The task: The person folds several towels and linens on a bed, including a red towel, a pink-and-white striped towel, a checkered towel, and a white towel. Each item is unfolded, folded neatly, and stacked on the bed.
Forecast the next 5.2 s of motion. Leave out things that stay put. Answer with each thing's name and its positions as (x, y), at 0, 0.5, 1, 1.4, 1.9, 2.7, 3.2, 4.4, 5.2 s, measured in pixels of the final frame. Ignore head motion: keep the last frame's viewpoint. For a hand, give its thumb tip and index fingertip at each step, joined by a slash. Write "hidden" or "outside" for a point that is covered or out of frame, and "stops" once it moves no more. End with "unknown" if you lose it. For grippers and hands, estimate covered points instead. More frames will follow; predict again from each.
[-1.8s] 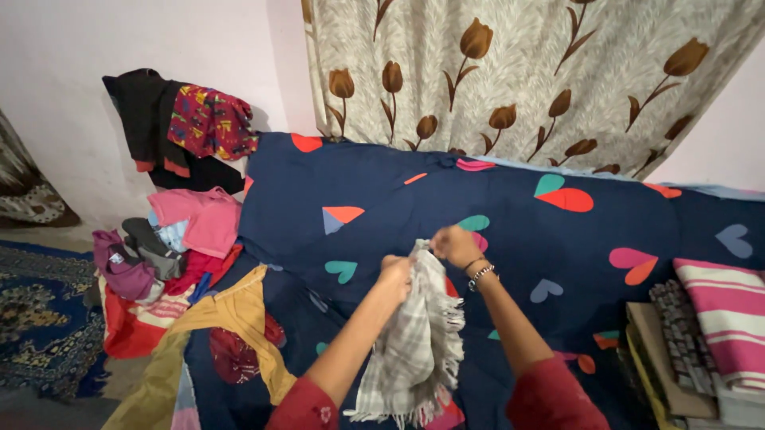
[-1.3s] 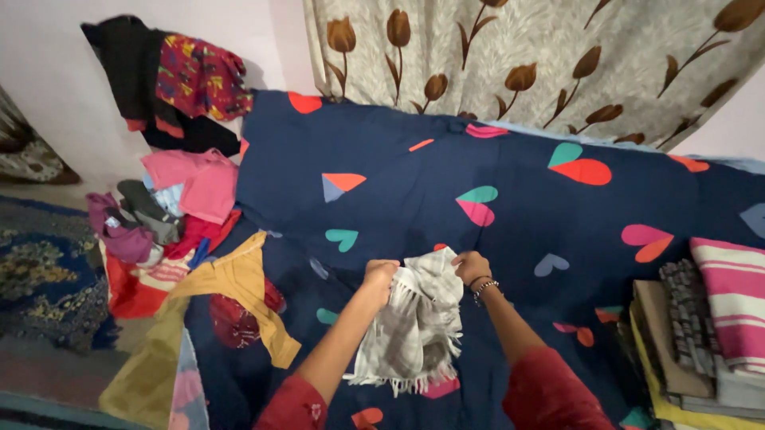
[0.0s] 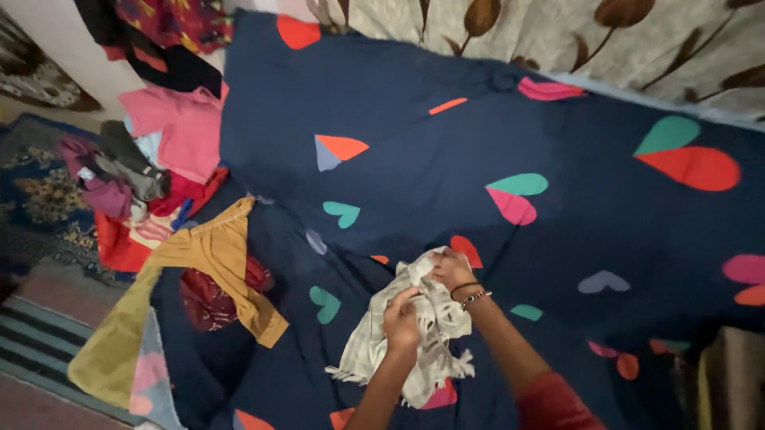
white and grey checkered fringed towel: (412, 334) (393, 360) (360, 403) (363, 397) (362, 411) outside (294, 429) (208, 261) (243, 262)
left hand: (412, 305)/(415, 292) (387, 295)/(395, 260) (388, 290)/(395, 277) (376, 289)/(381, 273) (372, 284)/(391, 277) (350, 299)/(358, 294) (245, 281)/(284, 297) outside outside
right hand: (441, 249)/(437, 252) (430, 248)/(423, 248) (398, 318)/(394, 268) (409, 292)/(419, 289) (387, 331)/(389, 322) (344, 341)/(351, 318) (297, 317)/(299, 300) (279, 362)/(280, 325) (460, 267)/(468, 260)

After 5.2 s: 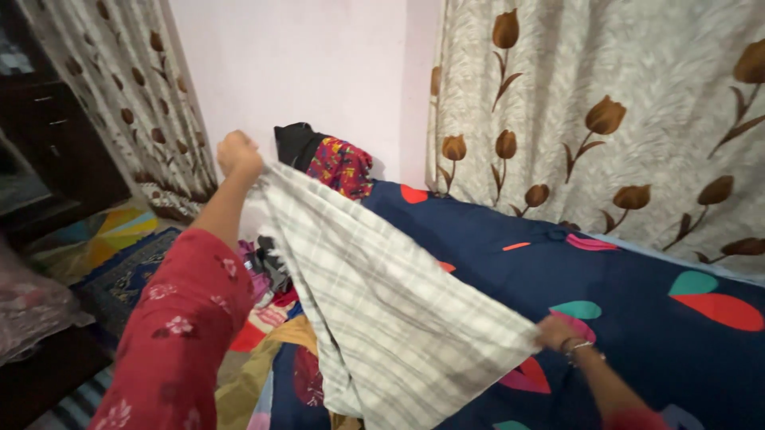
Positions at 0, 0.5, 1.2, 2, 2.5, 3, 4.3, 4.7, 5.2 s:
white and grey checkered fringed towel: (382, 308) (426, 263) (434, 316) (436, 306) (440, 337) (431, 366) (465, 377) (495, 371) (512, 371)
left hand: (251, 146)/(250, 145) (228, 144)/(225, 134) (447, 163)/(455, 162) (333, 189)/(318, 187) (441, 226)/(428, 230) (440, 255)/(433, 251) (470, 312)/(459, 306) (500, 318)/(508, 315) (502, 338)/(503, 342)
right hand: (527, 340)/(532, 338) (671, 214)/(672, 209) (471, 181)/(469, 172) (559, 223)/(563, 230) (456, 229)/(459, 233) (454, 255)/(451, 256) (488, 248)/(482, 247) (505, 236)/(498, 238) (543, 216)/(534, 219)

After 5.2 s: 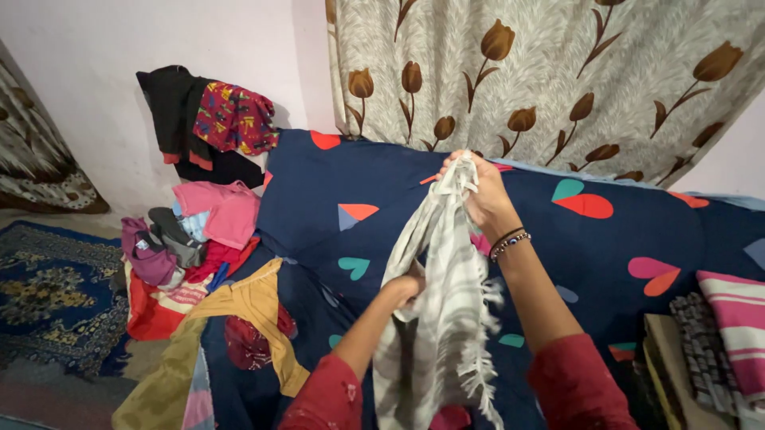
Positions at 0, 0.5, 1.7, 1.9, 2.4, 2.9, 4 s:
white and grey checkered fringed towel: (442, 299) (416, 293) (426, 230) (428, 225) (432, 150) (430, 188) (431, 222)
left hand: (430, 271)/(432, 275) (386, 289)/(376, 284) (332, 158)/(332, 154) (346, 142)/(341, 140) (366, 31)/(368, 26) (378, 160)/(379, 153) (390, 196)/(379, 202)
right hand: (461, 154)/(453, 158) (512, 171)/(503, 171) (527, 154)/(528, 150) (535, 137)/(529, 131) (529, 44)/(526, 39) (505, 168)/(504, 166) (481, 273)/(474, 275)

